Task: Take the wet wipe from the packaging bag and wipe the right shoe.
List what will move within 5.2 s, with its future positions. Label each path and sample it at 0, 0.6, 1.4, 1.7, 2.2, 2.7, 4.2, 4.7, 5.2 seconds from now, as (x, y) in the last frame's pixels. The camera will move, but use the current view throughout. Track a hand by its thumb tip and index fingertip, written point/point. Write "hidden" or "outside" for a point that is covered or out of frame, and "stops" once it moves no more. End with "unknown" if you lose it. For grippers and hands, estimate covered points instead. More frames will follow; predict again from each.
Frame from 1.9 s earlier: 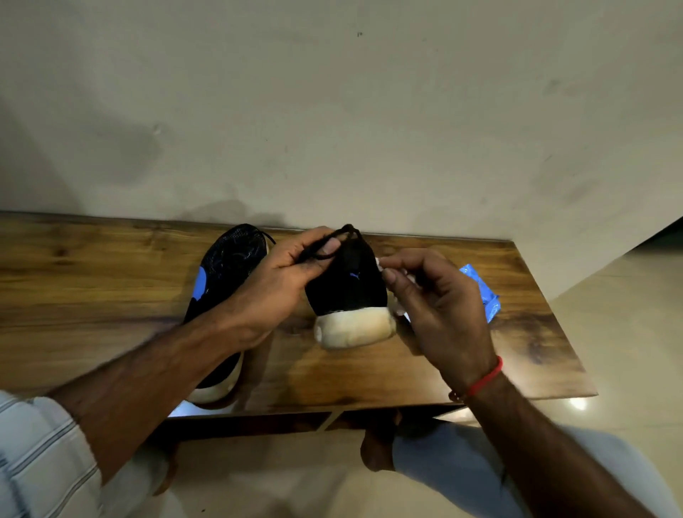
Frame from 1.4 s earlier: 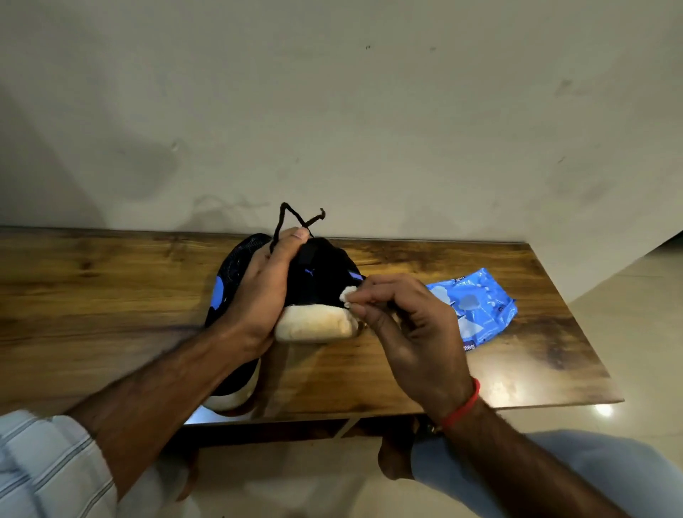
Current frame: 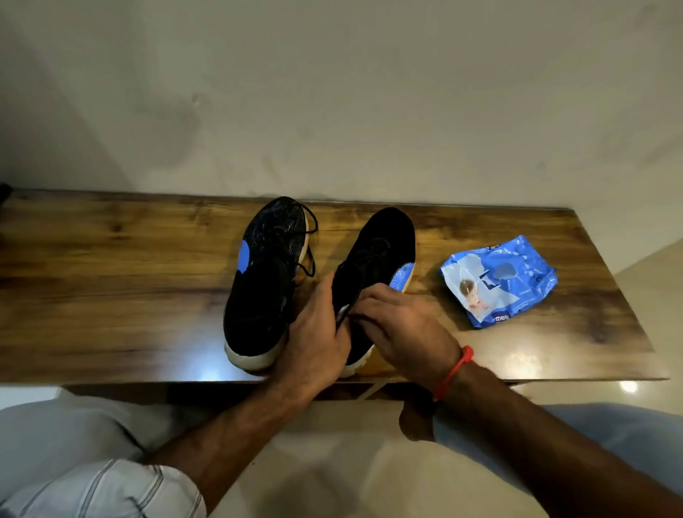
black and blue sneaker: (374, 272) (383, 308) (390, 324) (395, 310) (390, 310) (386, 313) (381, 280) (393, 281) (379, 298)
white wet wipe: hidden (374, 278) (430, 294) (459, 259) (438, 281) (454, 281) (328, 327) (358, 315) (404, 262)
left hand: (350, 307)/(339, 259) (345, 307)/(356, 270) (342, 304)/(355, 269) (342, 304)/(356, 269) (341, 302)/(353, 268) (335, 297)/(345, 267) (315, 282)/(337, 262) (344, 300)/(364, 270) (376, 317)/(370, 281)
right hand: (363, 313)/(351, 308) (387, 277)/(379, 270) (420, 283)/(414, 277) (468, 257)/(460, 253) (438, 283)/(425, 283) (454, 274)/(459, 267) (348, 331)/(339, 335) (365, 317)/(363, 317) (416, 265)/(413, 263)

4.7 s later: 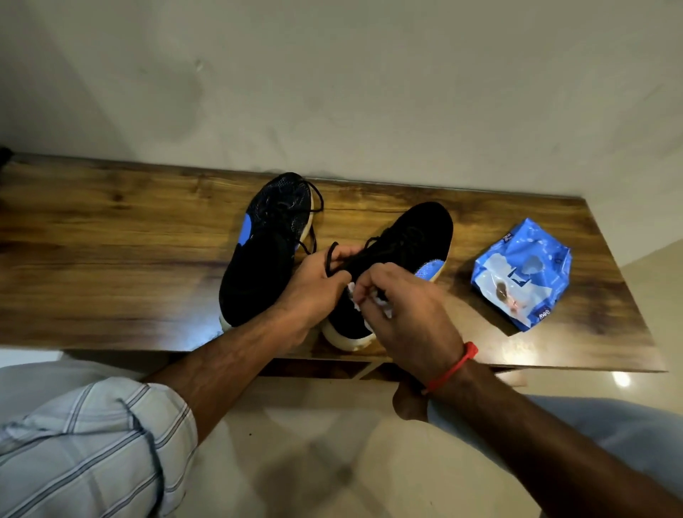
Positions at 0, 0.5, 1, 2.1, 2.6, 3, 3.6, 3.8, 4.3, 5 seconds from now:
black and blue sneaker: (395, 262) (380, 277) (381, 278) (382, 238) (395, 250) (395, 275) (380, 269) (380, 272) (386, 279) (381, 272)
white wet wipe: (357, 293) (406, 242) (408, 238) (398, 226) (455, 226) (422, 250) (416, 273) (404, 285) (460, 257) (454, 253)
left hand: (343, 279)/(366, 249) (375, 296)/(371, 261) (371, 300)/(368, 258) (322, 222)/(344, 194) (329, 237)/(345, 213) (343, 263)/(364, 252) (321, 265)/(340, 249) (319, 263)/(337, 247) (319, 269)/(336, 253) (317, 265)/(329, 245)
right hand: (364, 296)/(362, 296) (419, 246)/(416, 243) (425, 240)/(410, 236) (411, 241)/(400, 230) (468, 226)/(457, 216) (427, 237)/(422, 231) (413, 272)/(405, 268) (402, 278)/(404, 275) (464, 249)/(458, 244) (465, 248)/(454, 241)

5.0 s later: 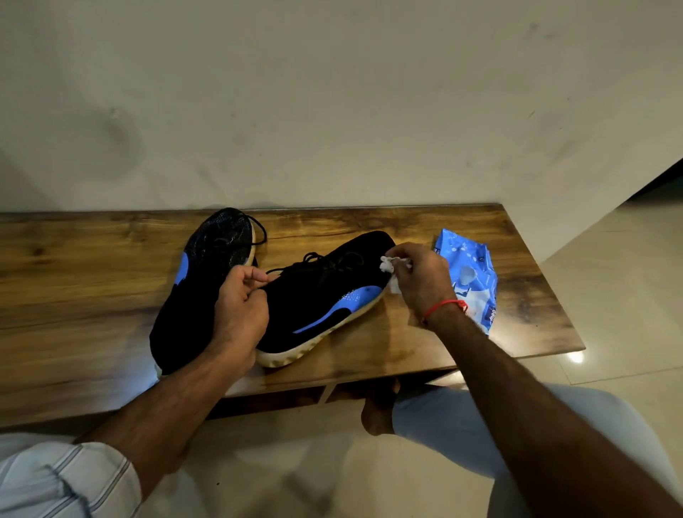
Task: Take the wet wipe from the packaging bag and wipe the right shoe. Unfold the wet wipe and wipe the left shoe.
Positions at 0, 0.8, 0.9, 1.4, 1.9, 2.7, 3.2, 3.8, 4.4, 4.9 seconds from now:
black and blue sneaker: (322, 297) (331, 301) (326, 301) (333, 302) (335, 295) (197, 330) stops
black and blue sneaker: (201, 290) (201, 290) (201, 290) (201, 290) (201, 290) (212, 272) (189, 285) (219, 295) (236, 311) (234, 315)
white wet wipe: (391, 268) (379, 265) (362, 287) (368, 299) (374, 288) (309, 242) (279, 228) (246, 261) (229, 277) (233, 297)
left hand: (259, 297)/(269, 277) (272, 308)/(293, 300) (267, 307)/(289, 300) (320, 309)/(331, 313) (376, 381)/(344, 298) (230, 304)/(210, 308) (173, 252)/(194, 271) (208, 248)/(229, 277) (210, 257)/(235, 273) (213, 260)/(238, 276)
right hand: (399, 263)/(389, 257) (391, 264)/(382, 259) (363, 286)/(356, 283) (365, 290)/(356, 284) (373, 275)/(360, 269) (303, 228)/(293, 221) (258, 186)/(247, 210) (231, 256)/(222, 244) (249, 280)/(212, 256) (234, 293)/(217, 282)

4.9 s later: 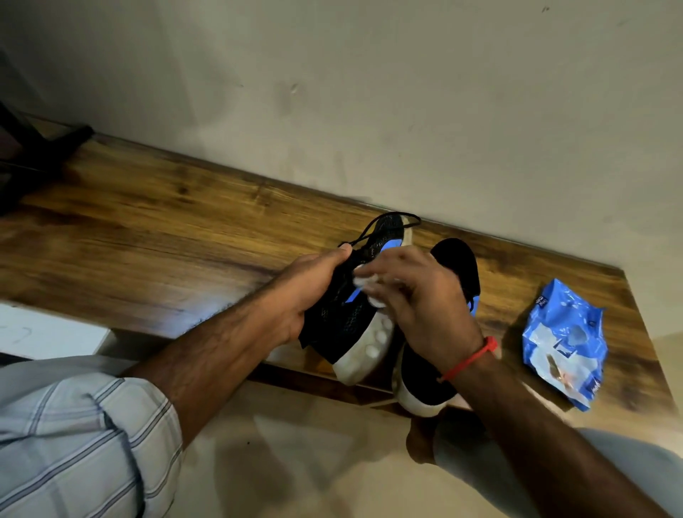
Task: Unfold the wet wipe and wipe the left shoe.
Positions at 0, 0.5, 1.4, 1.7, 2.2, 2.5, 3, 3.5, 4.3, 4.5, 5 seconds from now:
black and blue sneaker: (354, 302) (354, 282) (361, 285) (358, 287) (351, 281) (358, 277) (354, 287) (352, 289) (349, 284) (348, 290) (352, 292)
white wet wipe: (368, 286) (363, 286) (353, 285) (363, 274) (332, 309) (325, 314) (358, 282) (361, 283) (363, 288) (374, 289) (372, 280)
left hand: (352, 245)/(364, 266) (349, 241)/(358, 272) (353, 238)/(367, 260) (350, 231)/(360, 258) (342, 233)/(350, 261) (351, 233)/(354, 264) (356, 234)/(356, 264) (352, 233)/(354, 262) (348, 229)/(349, 257) stops
right hand: (369, 283)/(359, 268) (340, 302)/(331, 297) (365, 284)/(358, 276) (374, 271)/(367, 262) (345, 310)/(337, 302) (337, 317)/(327, 309) (367, 278)/(360, 268) (370, 278)/(363, 271) (372, 283)/(366, 277) (379, 283)/(374, 276) (382, 274)/(375, 271)

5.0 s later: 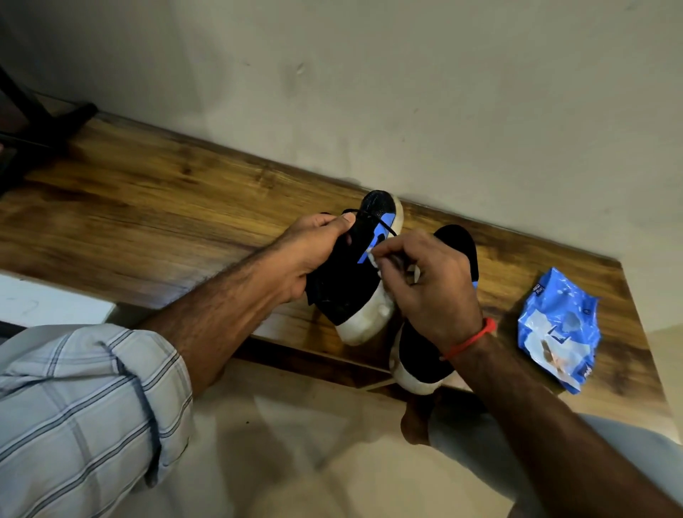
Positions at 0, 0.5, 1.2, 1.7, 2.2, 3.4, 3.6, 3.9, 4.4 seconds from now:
black and blue sneaker: (354, 271) (355, 275) (379, 268) (386, 273) (390, 281) (356, 240) (343, 242) (323, 275) (323, 275)
white wet wipe: (375, 260) (375, 263) (417, 223) (421, 233) (437, 223) (462, 233) (455, 227) (415, 240) (388, 245)
left hand: (353, 214)/(353, 239) (356, 213)/(358, 236) (376, 242)/(377, 222) (378, 259)/(377, 177) (386, 261)/(385, 184) (354, 241)/(372, 192) (342, 238)/(356, 189) (358, 223)/(339, 214) (380, 217)/(373, 228)
right hand: (384, 254)/(378, 250) (387, 262)/(377, 256) (433, 226)/(426, 223) (433, 240)/(425, 233) (450, 227)/(443, 219) (465, 216)/(461, 210) (469, 215)/(458, 211) (430, 230)/(423, 221) (400, 239)/(392, 234)

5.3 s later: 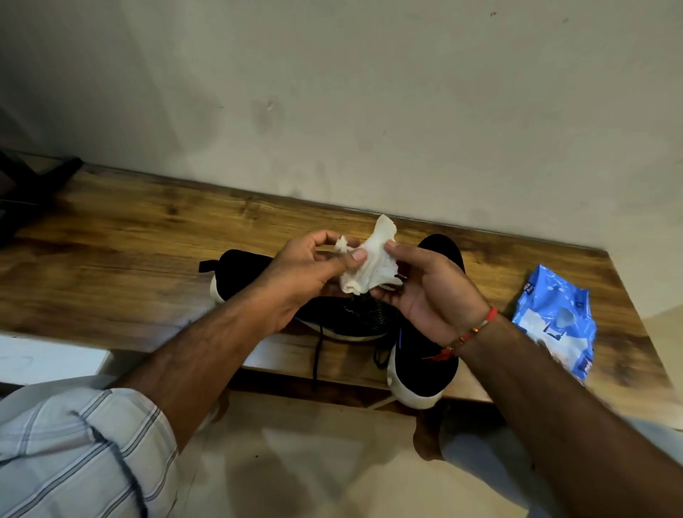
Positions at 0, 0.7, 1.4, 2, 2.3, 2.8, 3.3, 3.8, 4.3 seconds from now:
white wet wipe: (370, 260) (375, 264) (372, 251) (377, 262) (372, 266) (370, 282) (386, 251) (402, 257) (405, 262)
left hand: (363, 255)/(359, 246) (356, 264)/(351, 244) (340, 241)/(337, 229) (354, 255)/(362, 248) (353, 263)/(356, 251) (353, 263)/(347, 250) (350, 261)/(351, 270) (339, 312)/(328, 281) (258, 289)/(281, 264)
right hand: (386, 245)/(364, 250) (390, 262)/(368, 242) (386, 255)/(381, 232) (392, 248)/(388, 230) (393, 245)/(386, 231) (374, 273)/(374, 274) (395, 257)/(386, 226) (401, 251)/(406, 243) (400, 252)/(400, 247)

